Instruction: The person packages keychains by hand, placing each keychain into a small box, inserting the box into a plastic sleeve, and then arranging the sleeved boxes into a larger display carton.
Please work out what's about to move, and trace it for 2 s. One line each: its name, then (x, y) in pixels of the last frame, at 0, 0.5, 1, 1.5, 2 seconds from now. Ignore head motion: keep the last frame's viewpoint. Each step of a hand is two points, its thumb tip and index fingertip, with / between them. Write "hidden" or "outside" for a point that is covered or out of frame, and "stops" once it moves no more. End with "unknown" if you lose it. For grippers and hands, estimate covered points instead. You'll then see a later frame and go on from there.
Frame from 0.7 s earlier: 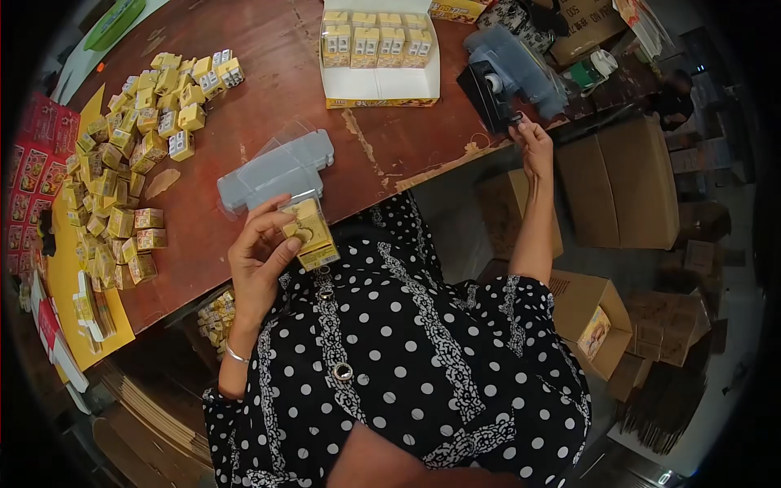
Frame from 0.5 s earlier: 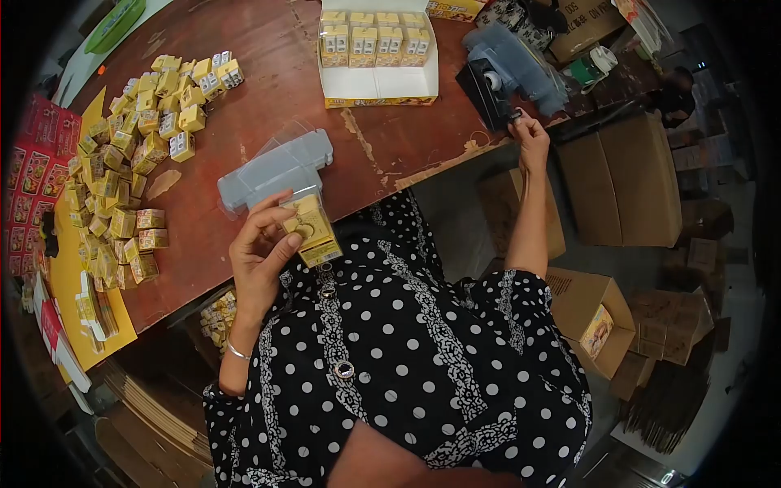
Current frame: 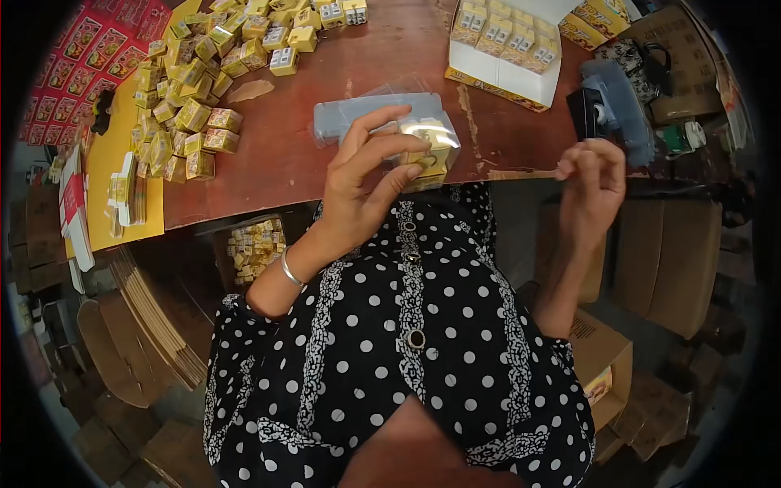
clear plastic sleeve with yellow keychain boxes: (426, 151) (414, 141) (416, 150) (421, 162) (433, 178)
left hand: (415, 171)/(423, 147) (404, 170)/(422, 158) (406, 173)/(414, 152) (410, 169)/(384, 113) (416, 201)/(417, 155)
right hand: (583, 149)/(596, 122) (440, 156)/(457, 107) (427, 159)/(438, 136) (438, 180)/(448, 111) (620, 129)/(617, 133)

